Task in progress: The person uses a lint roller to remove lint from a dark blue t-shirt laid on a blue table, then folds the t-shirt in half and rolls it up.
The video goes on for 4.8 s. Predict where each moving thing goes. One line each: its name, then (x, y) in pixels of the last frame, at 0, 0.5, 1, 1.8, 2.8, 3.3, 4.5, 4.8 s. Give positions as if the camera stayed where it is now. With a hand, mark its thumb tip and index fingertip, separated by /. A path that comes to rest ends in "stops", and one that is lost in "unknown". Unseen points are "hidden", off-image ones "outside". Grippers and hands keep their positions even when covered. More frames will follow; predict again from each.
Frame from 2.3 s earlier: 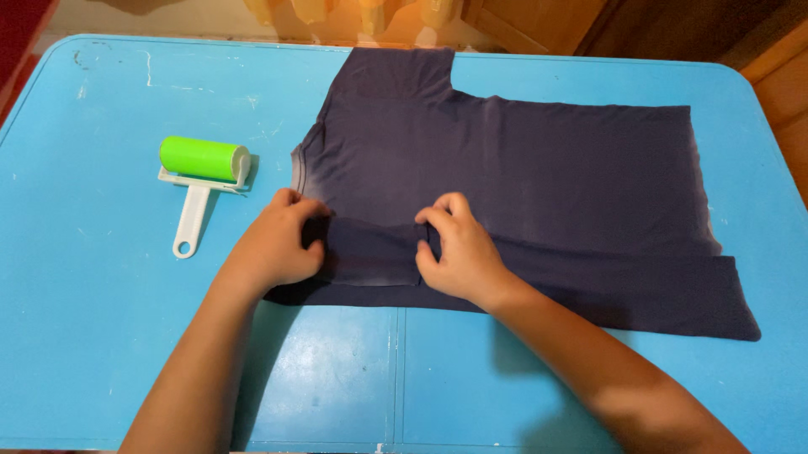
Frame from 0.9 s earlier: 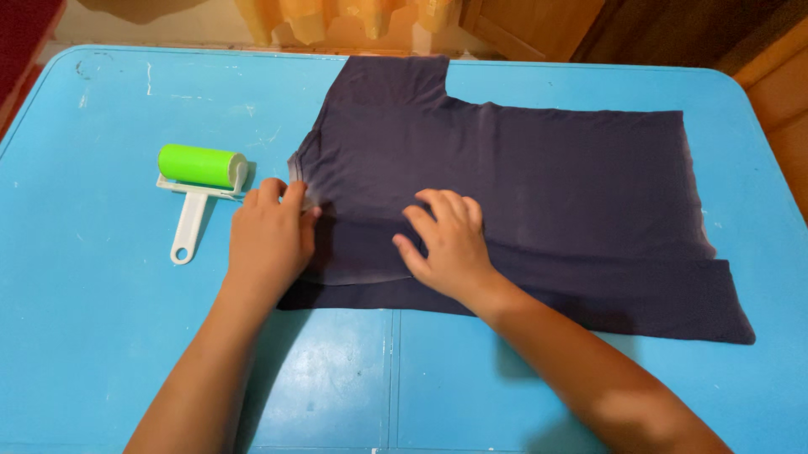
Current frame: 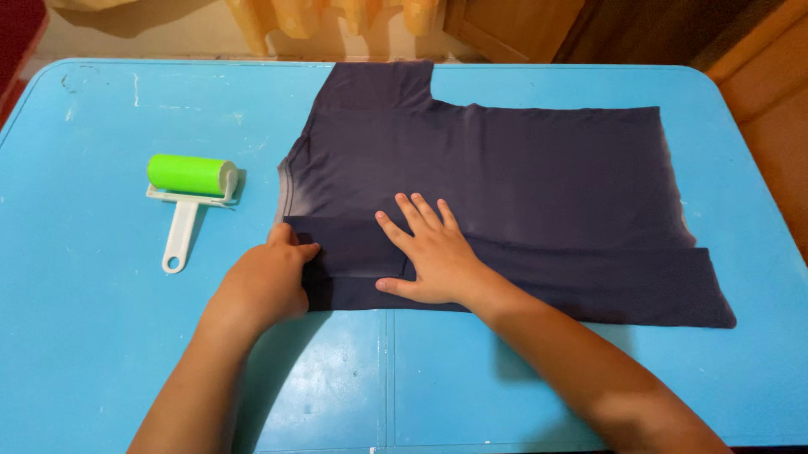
green and white lint roller: (189, 190) (189, 190) (189, 190) (189, 190) (320, 181) (387, 261) (549, 272) (599, 275)
left hand: (291, 291)/(314, 248) (309, 288)/(321, 249) (289, 281)/(314, 260) (315, 244)/(300, 200) (356, 249)/(348, 220) (357, 255)/(364, 213) (472, 288)/(479, 238) (483, 289)/(511, 240)
right hand: (379, 285)/(378, 214) (388, 281)/(394, 268) (389, 269)/(395, 266) (393, 245)/(389, 198) (354, 193)/(338, 199) (407, 252)/(412, 255) (587, 266)/(577, 263) (639, 268)/(628, 262)

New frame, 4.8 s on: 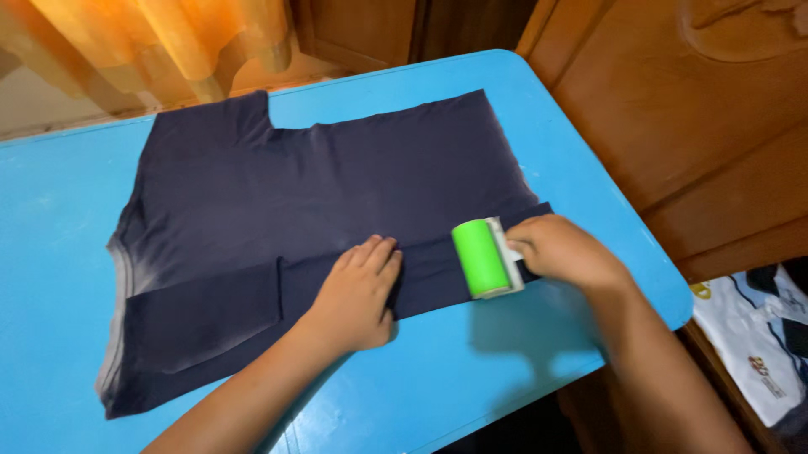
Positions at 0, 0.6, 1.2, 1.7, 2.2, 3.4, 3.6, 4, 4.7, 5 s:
dark blue t-shirt: (331, 232) (331, 232) (331, 232) (331, 232) (331, 232) (372, 235) (371, 237) (371, 239) (368, 259) (368, 261)
green and white lint roller: (490, 257) (538, 251) (572, 244) (583, 252) (476, 331) (463, 344) stops
left hand: (378, 307)/(393, 252) (454, 284)/(464, 239) (466, 282)/(466, 236) (464, 278)/(467, 237) (335, 288)/(324, 278) (186, 153)/(156, 154) (172, 129)/(168, 129) (147, 137)/(164, 133) (144, 265)/(164, 251) (132, 272)/(153, 256)
right hand: (513, 245)/(504, 241) (562, 240)/(555, 241) (590, 234)/(587, 236) (607, 247)/(600, 248) (492, 311)/(492, 315) (461, 129)/(453, 111) (468, 132)/(470, 115) (502, 146)/(503, 132) (527, 204)/(519, 198) (531, 213)/(525, 207)

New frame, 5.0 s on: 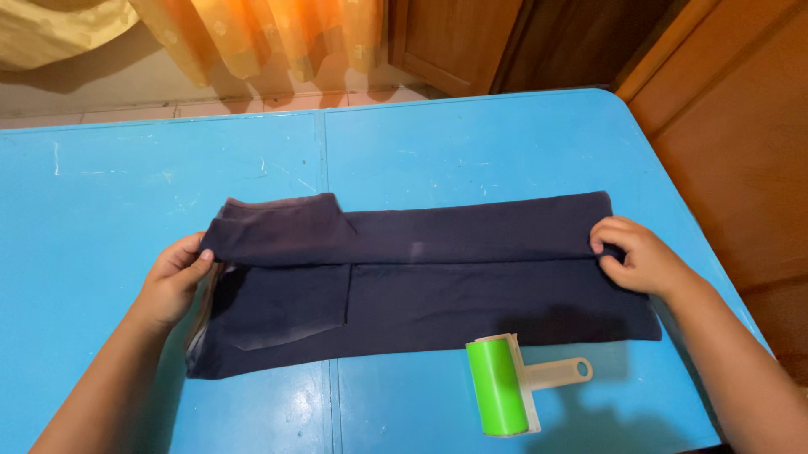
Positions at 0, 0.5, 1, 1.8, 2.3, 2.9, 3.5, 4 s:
left hand: (213, 250)/(232, 239) (229, 254)/(223, 256) (238, 258)/(225, 230) (227, 264)/(229, 261) (246, 266)/(236, 259) (239, 216)/(230, 208) (227, 211)/(222, 206) (224, 204)/(229, 199)
right hand: (606, 257)/(600, 250) (559, 247)/(557, 204) (408, 223)/(413, 210) (341, 257)/(358, 253) (480, 203)/(481, 188) (586, 199)/(597, 189) (593, 193)/(600, 184) (607, 187)/(604, 184)

